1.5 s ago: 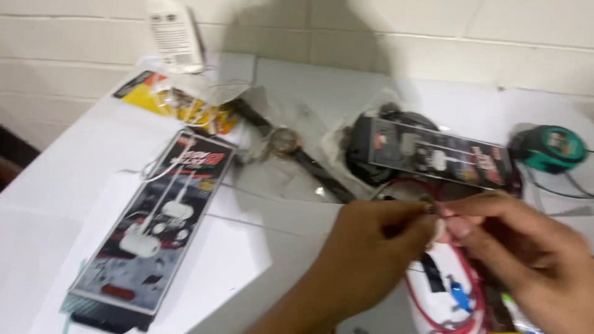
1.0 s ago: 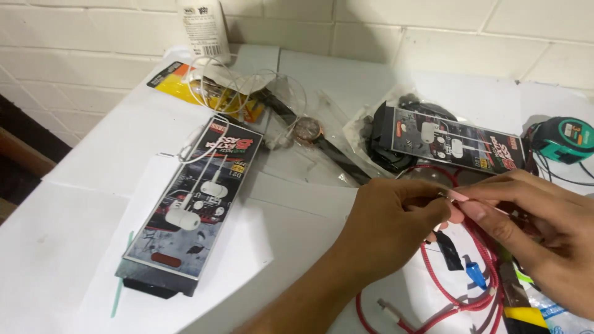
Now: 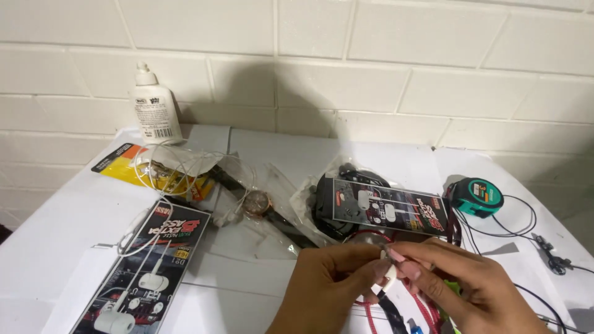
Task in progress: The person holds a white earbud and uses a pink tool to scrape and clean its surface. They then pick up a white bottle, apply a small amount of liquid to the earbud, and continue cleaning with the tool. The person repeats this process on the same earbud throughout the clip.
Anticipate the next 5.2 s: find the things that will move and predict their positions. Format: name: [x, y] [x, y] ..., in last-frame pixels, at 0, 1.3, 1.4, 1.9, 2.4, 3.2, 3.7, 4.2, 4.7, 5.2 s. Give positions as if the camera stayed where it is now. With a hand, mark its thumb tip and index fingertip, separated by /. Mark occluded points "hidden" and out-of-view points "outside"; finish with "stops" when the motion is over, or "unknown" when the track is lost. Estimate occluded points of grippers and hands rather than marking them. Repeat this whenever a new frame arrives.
white earbud: [390, 274] [389, 276] [389, 276] [388, 273] [387, 283] [394, 283] [389, 281] [392, 286] [389, 289] [387, 284]
pink cleaning tool: [395, 255] [394, 263] [394, 262] [394, 263] [394, 268] [401, 265] [397, 261] [403, 262] [398, 261] [397, 261]
left hand: [386, 264]/[394, 254] [378, 260]/[391, 261] [378, 260]/[390, 260] [375, 259]/[384, 246] [381, 267]/[384, 252] [394, 271]/[393, 266] [384, 277]/[384, 254] [388, 278]/[393, 265] [386, 287]/[388, 263] [379, 273]/[384, 257]
right hand: [409, 273]/[389, 247] [406, 280]/[385, 248] [406, 279]/[386, 248] [405, 279]/[384, 251] [403, 290]/[391, 264] [412, 286]/[398, 263] [409, 276]/[396, 257] [412, 282]/[402, 262] [407, 281]/[399, 263] [405, 281]/[397, 262]

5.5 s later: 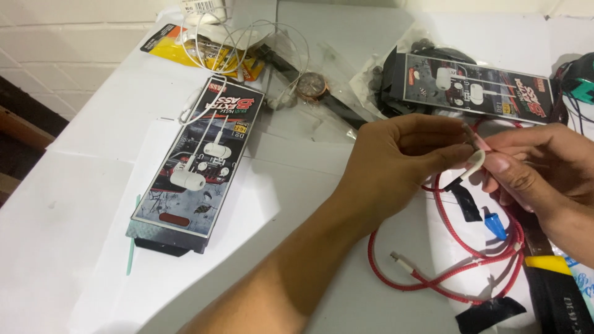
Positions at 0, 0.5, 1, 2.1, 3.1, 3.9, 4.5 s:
white earbud: [476, 161] [471, 173] [469, 165] [464, 167] stops
left hand: [472, 155]/[469, 130] [471, 164]/[475, 145] [469, 159]/[471, 139] [467, 157]/[467, 139] [459, 166]/[459, 131] [460, 160]/[460, 139] [461, 160]/[461, 139]
right hand: [492, 160]/[483, 146] [489, 166]/[484, 143] [490, 161]/[488, 145] [488, 159]/[481, 143] [487, 164]/[476, 145] stops

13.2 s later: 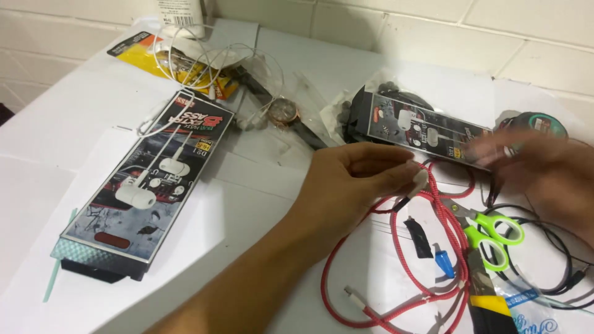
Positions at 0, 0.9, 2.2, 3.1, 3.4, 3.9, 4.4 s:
white earbud: [420, 180] [420, 184] [411, 195] [414, 192] [413, 188] [416, 200] [415, 192]
pink cleaning tool: [484, 161] [417, 156] [408, 170] [412, 168] stops
left hand: [418, 173]/[415, 158] [420, 175]/[417, 162] [414, 188]/[413, 175] [418, 188]/[415, 173] [417, 185]/[414, 171] [414, 191]/[411, 180] [416, 185]/[414, 174]
right hand: [482, 181]/[448, 159] [431, 166]/[419, 180] [423, 180]/[419, 182] [428, 181]/[426, 183] stops

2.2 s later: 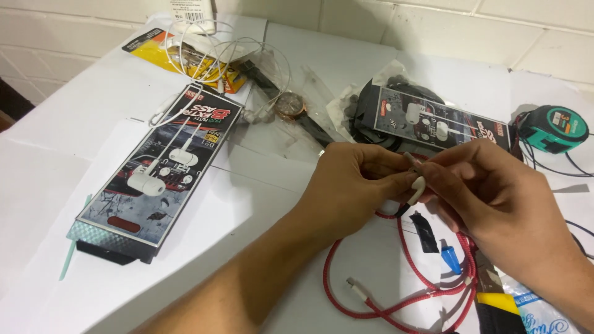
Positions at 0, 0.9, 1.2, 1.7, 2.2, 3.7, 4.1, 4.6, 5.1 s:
left hand: [420, 180]/[420, 168] [423, 180]/[421, 166] [423, 177]/[421, 164] [420, 183]/[418, 173] [422, 177]/[421, 166] [422, 177]/[420, 164] [415, 167]/[416, 162] [419, 181]/[421, 169] [420, 180]/[420, 166]
right hand: [430, 173]/[427, 175] [435, 174]/[434, 176] [435, 172]/[434, 176] [433, 176]/[431, 177] [435, 171]/[434, 175] [435, 171]/[437, 176] [434, 171]/[443, 183] [435, 170]/[451, 183] [435, 171]/[442, 187]

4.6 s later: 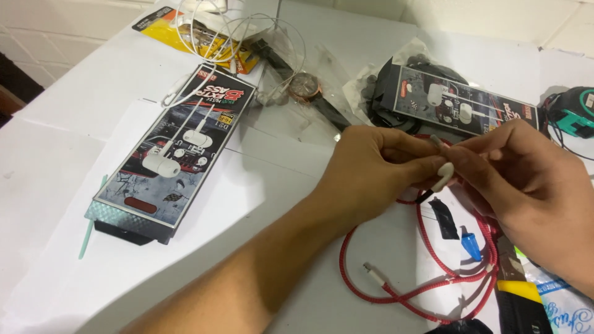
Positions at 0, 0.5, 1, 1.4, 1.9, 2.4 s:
right hand: [460, 154]/[478, 168] [460, 155]/[468, 171] [457, 156]/[446, 156] [458, 156]/[446, 152] [464, 156]/[469, 162] [459, 153]/[460, 164]

